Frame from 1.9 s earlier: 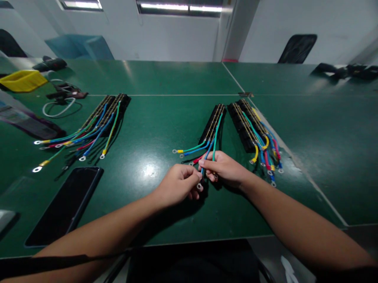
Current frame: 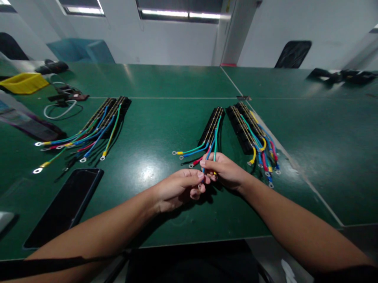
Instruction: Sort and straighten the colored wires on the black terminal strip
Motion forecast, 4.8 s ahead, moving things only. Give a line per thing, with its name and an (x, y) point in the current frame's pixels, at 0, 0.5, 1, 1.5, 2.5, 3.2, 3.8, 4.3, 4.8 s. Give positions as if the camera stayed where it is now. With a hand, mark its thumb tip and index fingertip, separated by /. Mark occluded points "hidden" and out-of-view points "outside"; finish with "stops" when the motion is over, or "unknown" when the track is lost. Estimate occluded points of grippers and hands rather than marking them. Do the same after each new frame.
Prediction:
left hand: (207, 176)/(208, 182) (207, 177)/(206, 184) (208, 176)/(208, 184) (208, 176)/(203, 184) (208, 177)/(200, 186) (209, 177)/(202, 186) (210, 178)/(202, 187) stops

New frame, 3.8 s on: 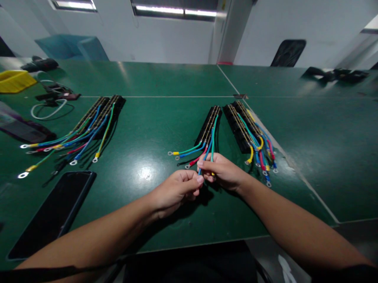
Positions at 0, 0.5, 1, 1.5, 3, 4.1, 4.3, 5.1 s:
left hand: (207, 179)/(199, 188) (206, 179)/(202, 188) (206, 179)/(202, 188) (208, 178)/(203, 188) (206, 180)/(201, 188) (199, 180)/(192, 183) stops

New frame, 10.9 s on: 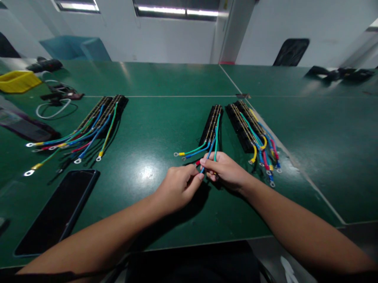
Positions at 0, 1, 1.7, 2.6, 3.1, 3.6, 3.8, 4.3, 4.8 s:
left hand: (203, 176)/(198, 182) (206, 173)/(207, 181) (206, 174)/(203, 183) stops

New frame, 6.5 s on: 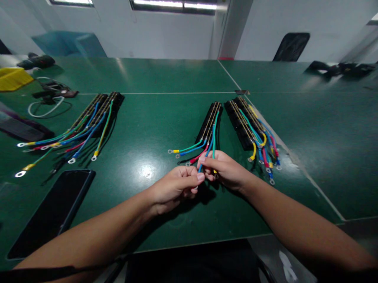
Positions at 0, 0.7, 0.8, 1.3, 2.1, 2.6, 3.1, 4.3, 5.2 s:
left hand: (206, 176)/(198, 184) (207, 177)/(204, 183) (207, 176)/(204, 184) (206, 175)/(207, 184) (205, 177)/(195, 183) (200, 177)/(194, 183) (200, 178)/(197, 182) (201, 178)/(196, 182) (203, 172)/(209, 176)

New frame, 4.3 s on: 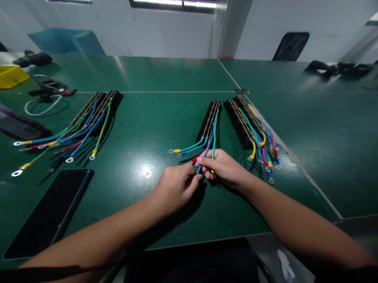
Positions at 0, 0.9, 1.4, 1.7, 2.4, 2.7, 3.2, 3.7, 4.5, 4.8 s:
left hand: (200, 177)/(195, 181) (202, 171)/(209, 174) (203, 173)/(203, 181) (204, 173)/(205, 182) (206, 174)/(208, 183) (206, 177)/(199, 186) (206, 177)/(198, 186) (206, 176)/(197, 185) (207, 174)/(206, 184) (206, 175)/(196, 185)

